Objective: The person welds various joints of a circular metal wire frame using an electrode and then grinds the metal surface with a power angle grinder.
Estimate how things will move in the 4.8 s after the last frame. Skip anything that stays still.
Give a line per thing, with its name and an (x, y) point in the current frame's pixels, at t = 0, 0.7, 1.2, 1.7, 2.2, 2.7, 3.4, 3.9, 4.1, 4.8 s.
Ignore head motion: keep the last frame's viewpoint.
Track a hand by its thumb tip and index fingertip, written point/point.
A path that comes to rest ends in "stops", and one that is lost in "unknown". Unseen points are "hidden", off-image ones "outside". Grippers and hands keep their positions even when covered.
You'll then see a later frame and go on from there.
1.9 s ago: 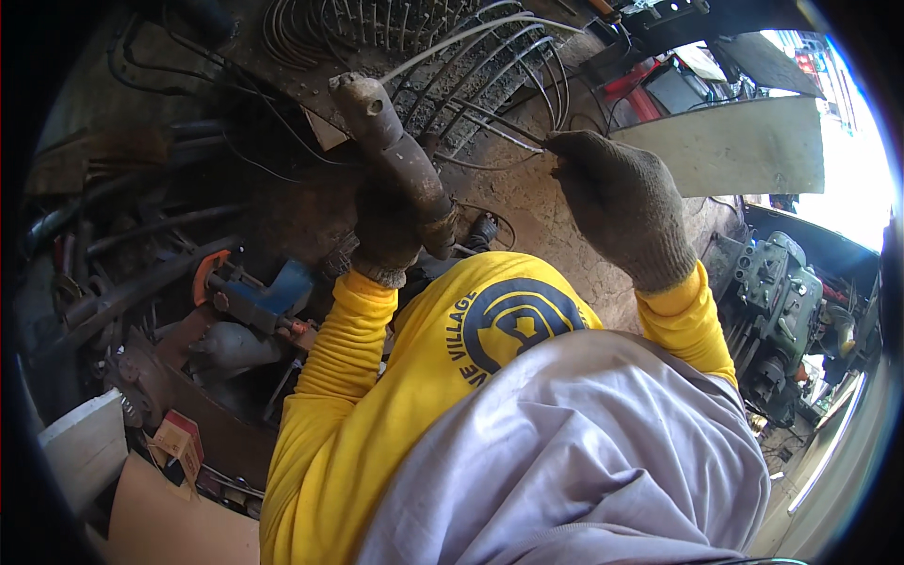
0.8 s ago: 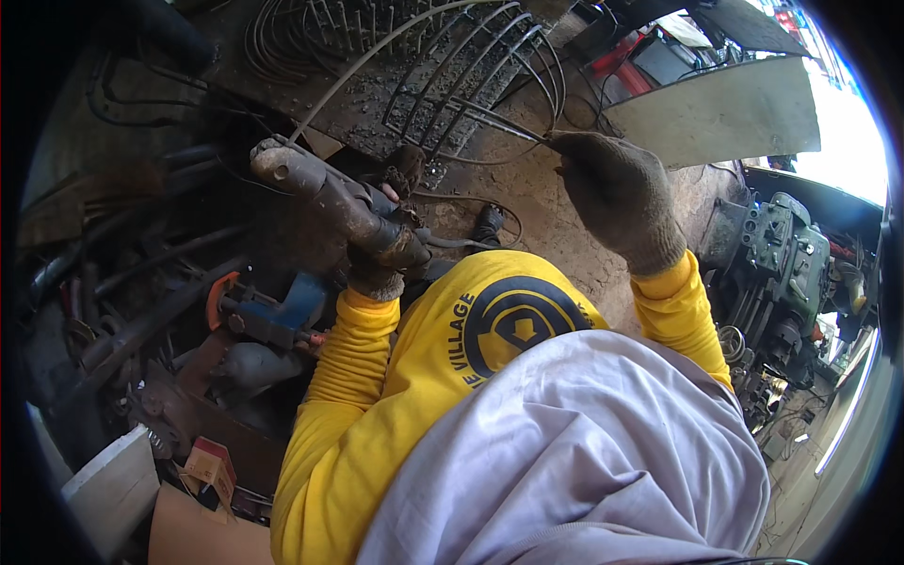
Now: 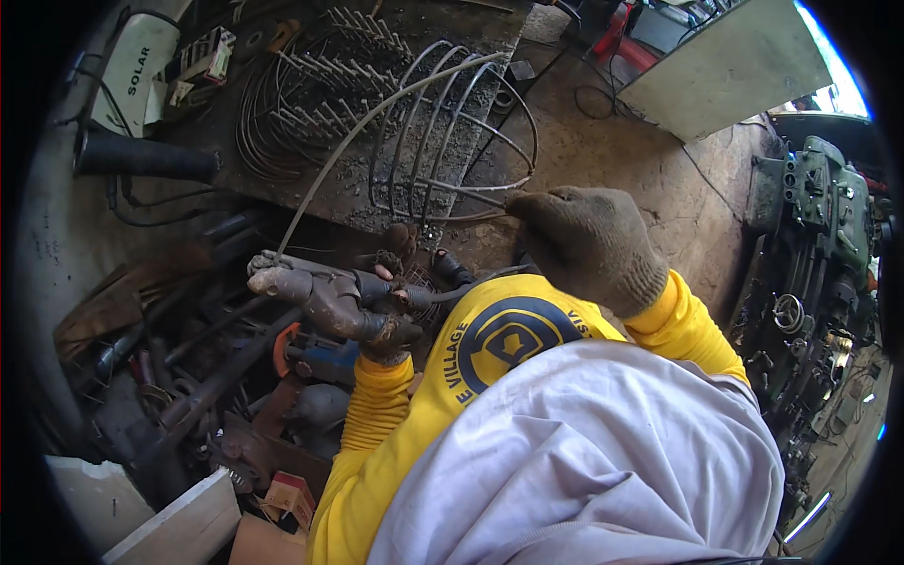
welding electrode holder with electrode: (333, 292) (341, 288) (384, 244) (387, 232) (383, 242) (298, 334) (278, 364) (307, 397) (306, 415) (325, 357)
short thin metal rod: (466, 194) (469, 194) (471, 186) (467, 185) (467, 184) (470, 186) (469, 199) (463, 201) (462, 209) (474, 177)
left hand: (345, 291)/(371, 270) (361, 278)/(379, 260) (423, 260)/(417, 242) (443, 262)/(414, 215) (427, 267)/(414, 235) (333, 325)/(337, 308) (311, 348)/(316, 326) (338, 362)/(339, 351) (346, 387)/(339, 363) (371, 346)/(355, 331)
right hand: (530, 236)/(520, 210) (539, 232)/(522, 210) (541, 216)/(526, 199) (538, 214)/(526, 194) (541, 217)/(528, 197) (539, 220)/(527, 200) (530, 245)/(522, 223) (524, 260)/(502, 212) (514, 262)/(513, 212) (546, 203)/(531, 184)

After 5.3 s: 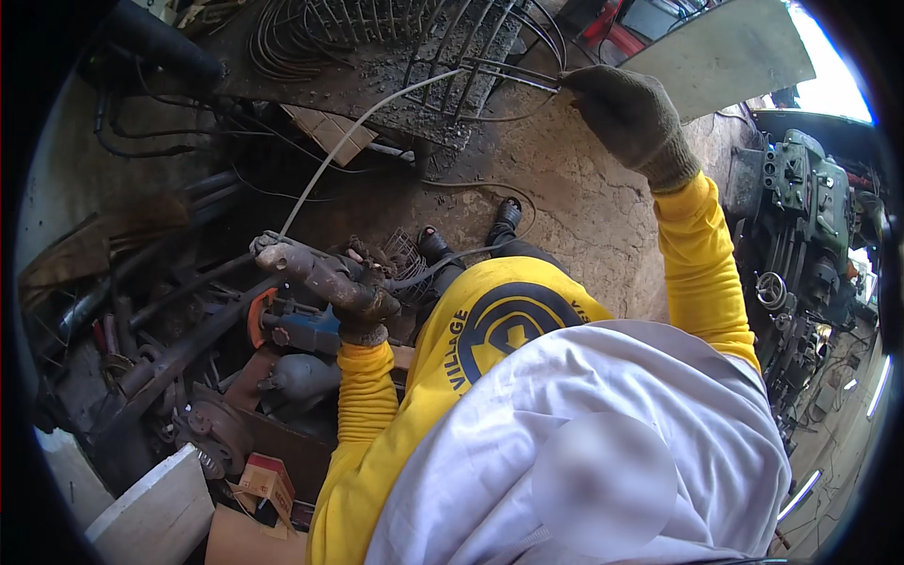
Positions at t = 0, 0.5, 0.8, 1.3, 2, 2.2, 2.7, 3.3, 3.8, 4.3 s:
short thin metal rod: (516, 69) (517, 70) (518, 70) (519, 69) (520, 69) (520, 67) (536, 71) hidden hidden (523, 66)
left hand: (372, 273)/(363, 251) (372, 270)/(361, 248) (369, 271)/(364, 250) (339, 259)/(347, 256) (326, 283)/(342, 254) (345, 265)/(346, 247) (332, 263)/(348, 248) (350, 250)/(351, 246) (371, 261)/(348, 238) (371, 264)/(371, 245)
right hand: (584, 98)/(569, 80) (581, 97)/(567, 78) (590, 104)/(577, 89) (587, 102)/(586, 77) (579, 95)/(568, 78) (580, 95)/(569, 77) (581, 94)/(574, 76) (591, 94)/(589, 76) (583, 95)/(571, 78) (577, 92)/(567, 76)

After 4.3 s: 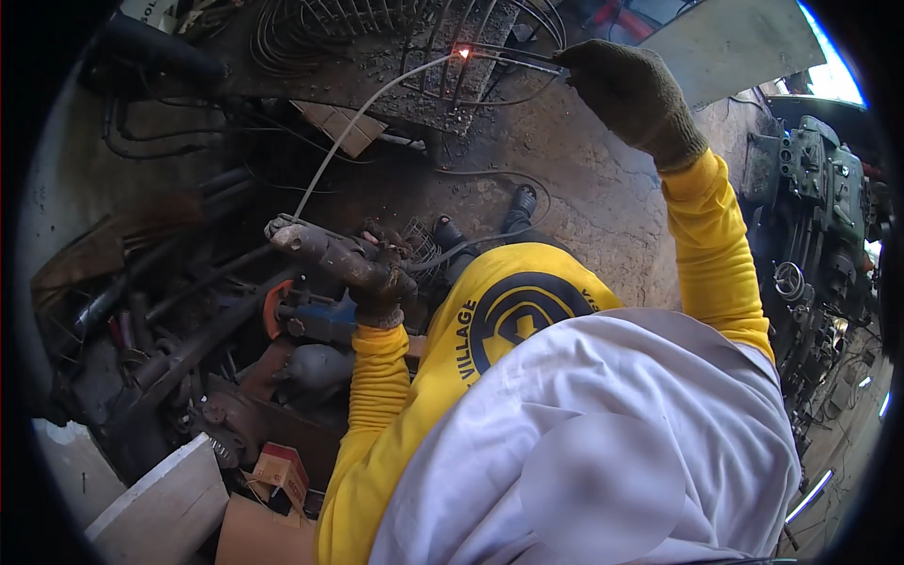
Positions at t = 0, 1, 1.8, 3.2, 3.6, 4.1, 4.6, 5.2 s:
short thin metal rod: (517, 51) hidden (521, 50) (515, 52) (507, 55) (521, 52) (530, 64) (488, 86)
left hand: (381, 255)/(380, 236) (384, 258)/(371, 242) (381, 254)/(378, 236) (346, 268)/(353, 245) (383, 262)/(377, 245) (360, 254)/(363, 233) (381, 252)/(373, 238) (374, 255)/(361, 238)
right hand: (574, 75)/(563, 59) (581, 89)/(563, 64) (575, 71)/(564, 57) (567, 74)/(559, 58) (561, 66)/(550, 53) (562, 66)/(553, 52) (582, 81)/(576, 72) (544, 112)/(533, 97)

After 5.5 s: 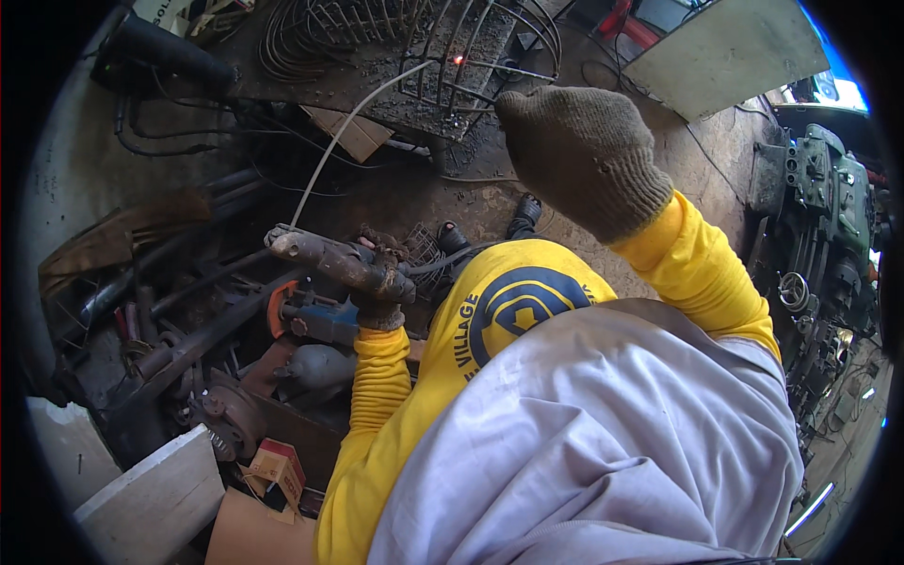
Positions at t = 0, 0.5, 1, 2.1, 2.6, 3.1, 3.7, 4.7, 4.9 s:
welding electrode holder with electrode: (340, 263) (338, 261) (335, 260) (371, 284) (571, 285) outside outside outside outside
short thin metal rod: (472, 93) (486, 99) (490, 98) outside outside outside outside stops
left hand: (382, 261)/(370, 245) (394, 265)/(378, 241) (379, 256)/(363, 237) (383, 259)/(374, 247) (525, 247)/(501, 246) (664, 9)/outside outside (598, 62)/(579, 61) (595, 65)/(576, 64)
right hand: (532, 125)/(531, 115) (544, 131)/(529, 112) (547, 131)/(528, 105) (570, 4)/outside outside (689, 70)/(642, 29) outside outside outside

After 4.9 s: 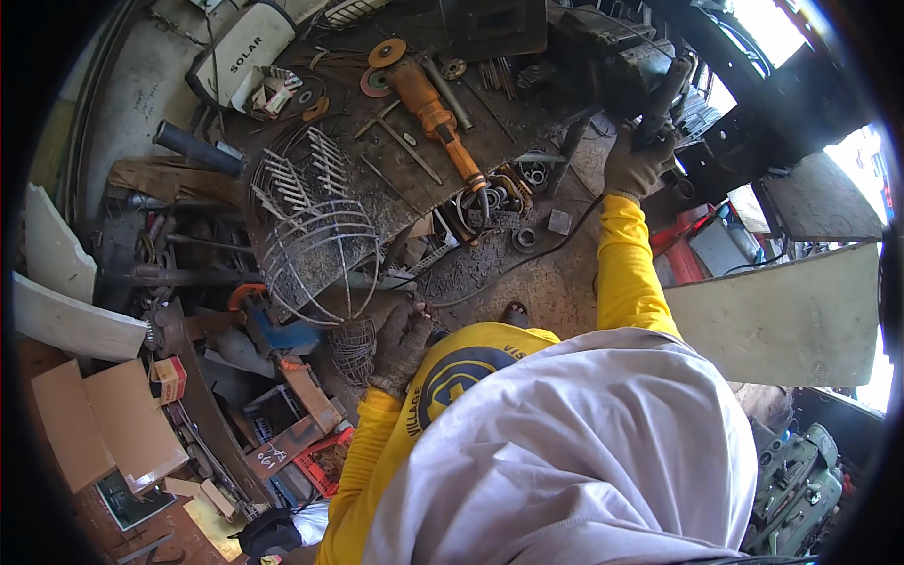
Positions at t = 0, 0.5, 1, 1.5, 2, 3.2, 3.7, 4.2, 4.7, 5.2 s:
orange angle grinder: (424, 105) (421, 108) (433, 109) (443, 117) (475, 225) (474, 234) (468, 230) (467, 230) (462, 233) (461, 235)
left hand: (429, 320)/(423, 308) (422, 331)/(418, 318) (424, 360)/(420, 348) (449, 313)/(444, 292) (536, 234)/(517, 222) (526, 244)/(512, 228) (513, 243)/(498, 227) (518, 243)/(496, 230) (510, 248)/(496, 231) (504, 247)/(493, 233)
right hand: (622, 126)/(675, 134) (465, 169)/(486, 147) (469, 164)/(462, 154) (503, 193)/(495, 179) (594, 279)/(591, 242) (570, 292)/(556, 251) (567, 291)/(556, 253) stops

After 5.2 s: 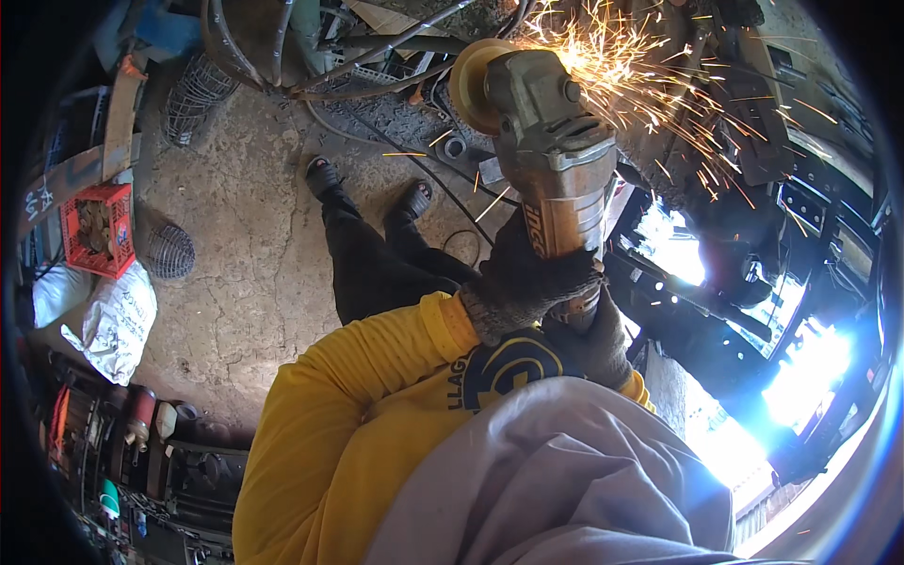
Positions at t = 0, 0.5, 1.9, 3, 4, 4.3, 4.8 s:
orange angle grinder: (555, 172) (548, 167) (551, 190) (496, 231) (278, 300) (185, 226) (185, 195)
left hand: (592, 262)/(574, 213) (587, 270)/(570, 211) (591, 282)/(585, 232) (489, 347)/(506, 295) (227, 435)/(275, 382) (116, 356)/(176, 301) (97, 304)/(157, 265)
right hand: (544, 321)/(567, 274) (549, 321)/(567, 272) (544, 329)/(569, 276) (437, 381)/(463, 336) (223, 415)/(264, 390) (121, 363)/(168, 340) (103, 338)/(156, 318)

